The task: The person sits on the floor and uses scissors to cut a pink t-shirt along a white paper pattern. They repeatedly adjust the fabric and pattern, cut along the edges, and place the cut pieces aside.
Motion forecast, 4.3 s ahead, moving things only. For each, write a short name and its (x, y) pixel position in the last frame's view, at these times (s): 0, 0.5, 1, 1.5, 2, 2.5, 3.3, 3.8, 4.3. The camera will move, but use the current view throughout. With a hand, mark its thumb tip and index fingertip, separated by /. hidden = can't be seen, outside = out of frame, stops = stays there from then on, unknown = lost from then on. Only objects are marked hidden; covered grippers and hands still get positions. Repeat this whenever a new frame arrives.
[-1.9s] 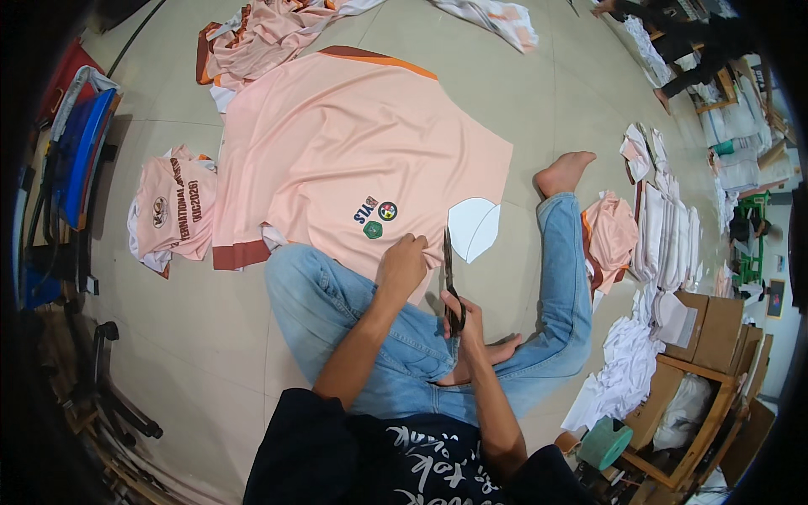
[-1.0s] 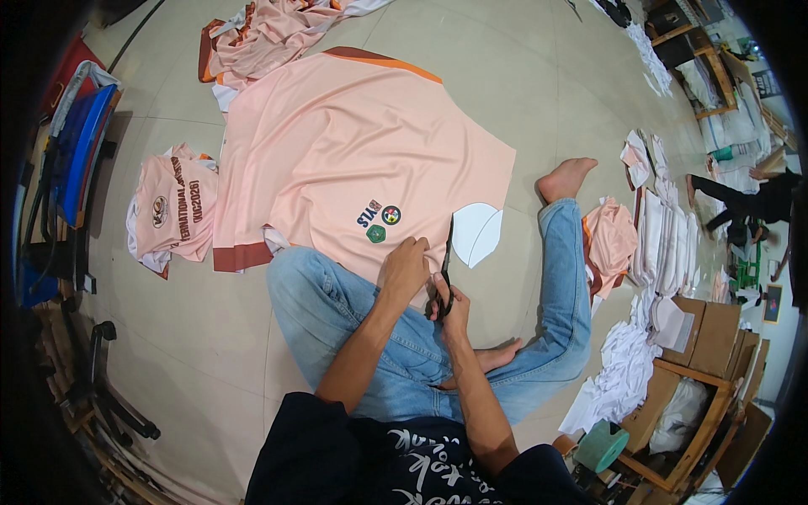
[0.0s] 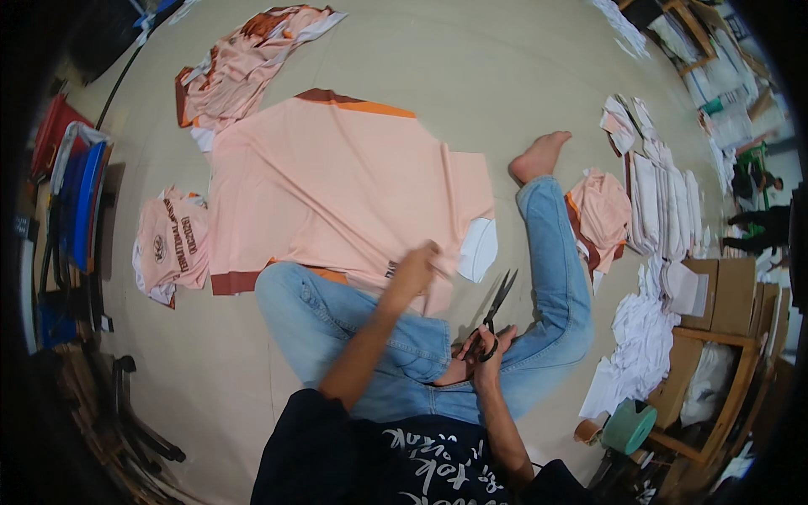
pink t-shirt panel with brown trim: (347, 196) (350, 222) stops
black tailor's scissors: (491, 316) (484, 313) (483, 284) (498, 286) (495, 275) (491, 274) (502, 283) stops
white leaf-shaped piece: (478, 249) (477, 250) (465, 226) (465, 240) stops
left hand: (424, 261)/(433, 251) (387, 268)/(374, 237) (374, 254)/(359, 211) (413, 304)/(404, 237) (407, 266)/(404, 226) (399, 270)/(397, 221) (464, 241)/(462, 199) unknown
right hand: (487, 325)/(473, 341) (478, 319)/(471, 333) (473, 296)/(485, 312) (481, 302)/(493, 313) (474, 299)/(489, 295) (473, 298)/(483, 295) (577, 445)/(581, 451) (575, 443)/(578, 448) (581, 446)/(584, 445)

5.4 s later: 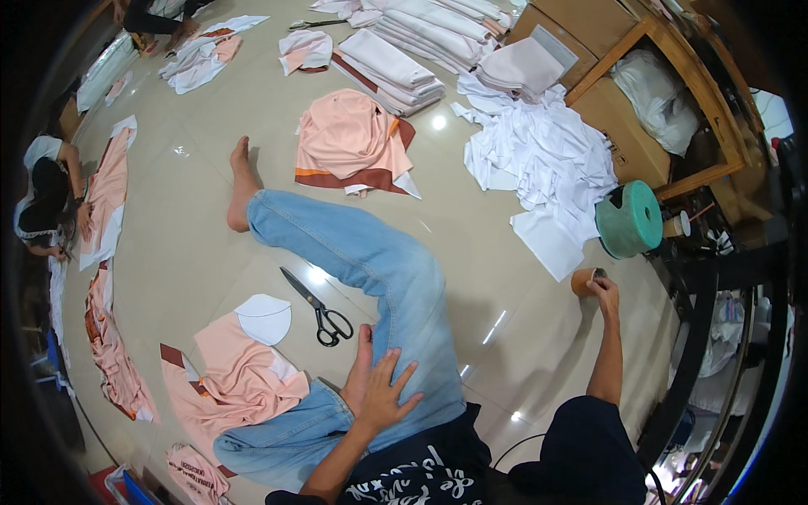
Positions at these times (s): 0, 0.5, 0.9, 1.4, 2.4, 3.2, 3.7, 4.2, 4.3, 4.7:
left hand: (422, 395)/(416, 366) (424, 395)/(420, 365) (425, 395)/(419, 365) (421, 396)/(415, 363) (419, 396)/(414, 364) (420, 394)/(414, 364) (426, 392)/(423, 361) (308, 355)/(289, 336) (256, 352)/(238, 339) (266, 345)/(235, 327)
right hand: (592, 284)/(594, 281) (587, 285)/(593, 280) (587, 283)/(594, 277) (586, 284)/(595, 276) (584, 287)/(594, 281) (583, 281)/(592, 274) (593, 275)/(598, 269) (480, 273)/(482, 257) (350, 316)/(342, 302) (272, 313)/(256, 300)

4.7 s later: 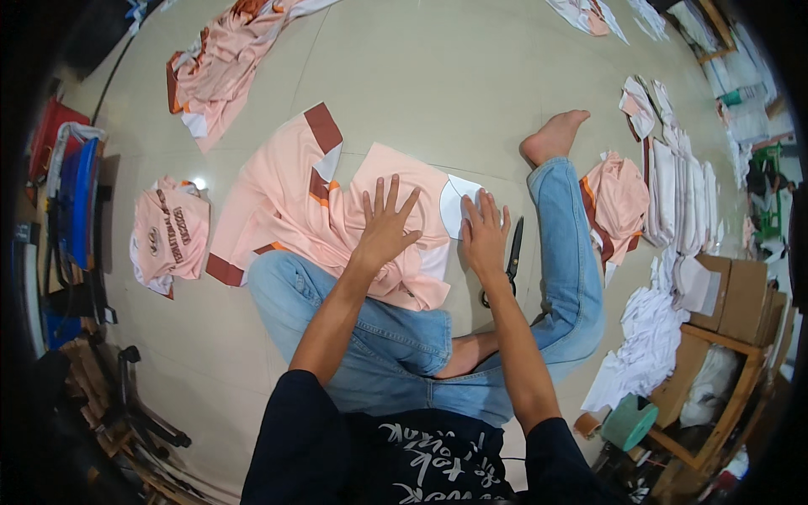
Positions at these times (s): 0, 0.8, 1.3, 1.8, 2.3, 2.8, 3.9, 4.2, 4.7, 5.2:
black tailor's scissors: (514, 259) (510, 281) (481, 284) (479, 280) (477, 278) (474, 276) (461, 266) (453, 261) (443, 261) (441, 256)
right hand: (466, 225)/(469, 202) (503, 299)/(504, 308) (481, 304)/(492, 311) (474, 300)/(486, 304) (469, 301)/(486, 306) (467, 298)/(481, 304) (450, 282)/(464, 295) (441, 279)/(454, 293) (429, 271)/(441, 289) (428, 265)/(438, 283)

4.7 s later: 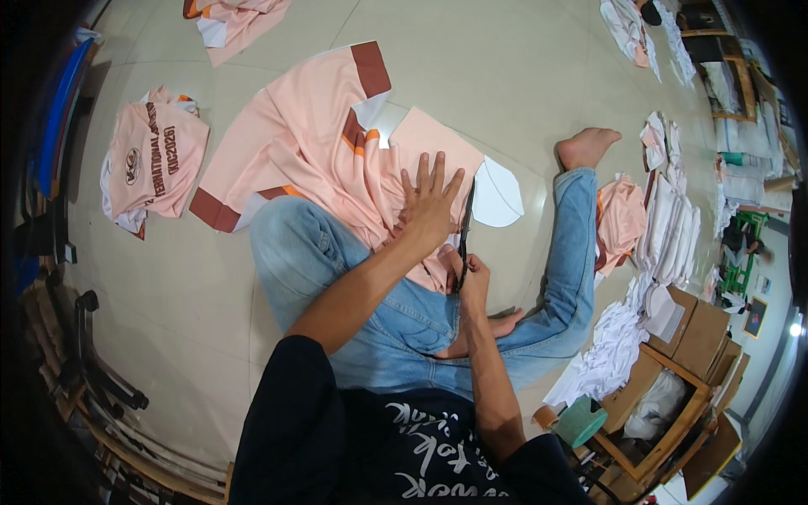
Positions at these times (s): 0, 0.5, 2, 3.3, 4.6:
black tailor's scissors: (463, 240) (462, 235) (453, 223) (457, 215) (488, 257)
left hand: (455, 227)/(461, 169) (444, 198)/(456, 158) (446, 203)/(452, 163) (444, 200)/(451, 165) (427, 205)/(459, 183)
right hand: (450, 248)/(456, 268) (449, 242)/(453, 261) (440, 228)/(441, 253) (448, 218)/(441, 237) (478, 273)/(489, 288)

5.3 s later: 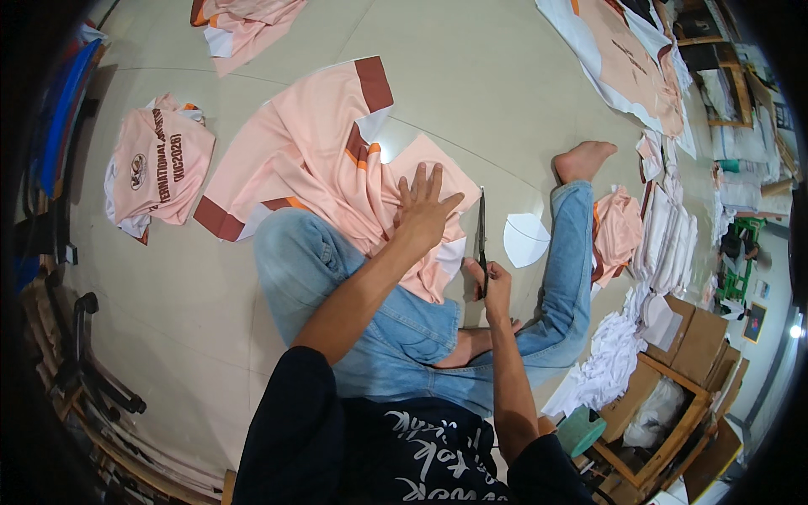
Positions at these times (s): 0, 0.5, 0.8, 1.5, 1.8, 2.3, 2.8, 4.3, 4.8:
pink t-shirt panel with brown trim: (345, 177) (344, 172) (344, 173) (343, 172) (339, 168) (340, 172) (340, 170) (343, 173) (388, 196)
black tailor's scissors: (482, 249) (488, 274) (480, 243) (475, 264) (477, 264) (476, 245) (480, 229) (485, 264) (512, 291)
left hand: (438, 215)/(460, 195) (428, 215)/(455, 183) (429, 215)/(455, 184) (429, 209)/(448, 175) (423, 188)/(417, 141) (425, 215)/(455, 184) (419, 210)/(456, 188) (422, 214)/(414, 215) (486, 245)/(495, 217)
right hand: (472, 261)/(481, 278) (475, 285)/(481, 300) (471, 256)/(481, 275) (465, 279)/(475, 294) (466, 278)/(475, 293) (469, 259)/(476, 274) (468, 241)/(478, 259) (473, 280)/(486, 296) (492, 308)/(497, 321)

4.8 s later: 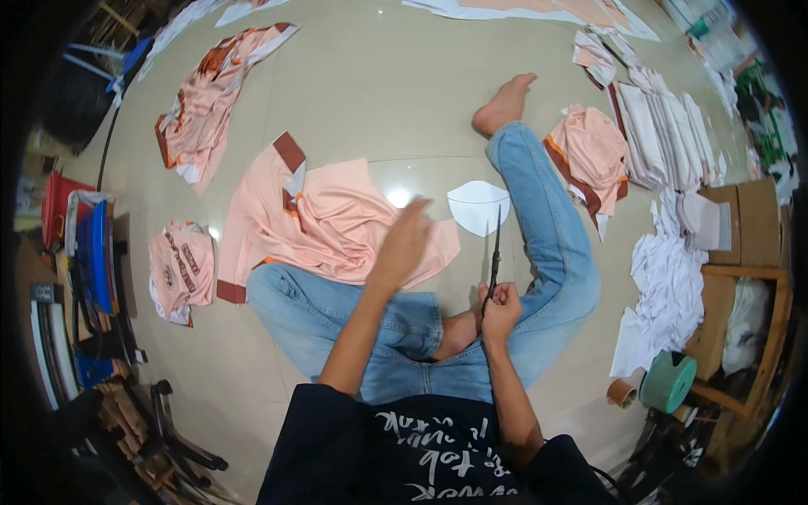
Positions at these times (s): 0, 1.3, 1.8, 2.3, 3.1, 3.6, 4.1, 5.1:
black tailor's scissors: (495, 263) (495, 254) (495, 249) (500, 249) (490, 250) (492, 247) (488, 241) (453, 251)
white leaf-shaped piece: (478, 207) (478, 207) (478, 207) (478, 207) (478, 207) (478, 207) (478, 207) (431, 193)
left hand: (428, 230)/(425, 202) (438, 275)/(448, 251) (436, 273)/(449, 249) (438, 275)/(451, 249) (435, 291)/(448, 251) (435, 289)/(449, 251) (433, 288)/(442, 249) (434, 288)/(418, 245)
right hand: (481, 286)/(492, 297) (495, 269)/(511, 269) (497, 266)/(516, 264) (502, 270)/(521, 268) (489, 267)/(507, 266) (491, 265)/(515, 262) (482, 258)/(505, 261) (446, 195)/(445, 191)

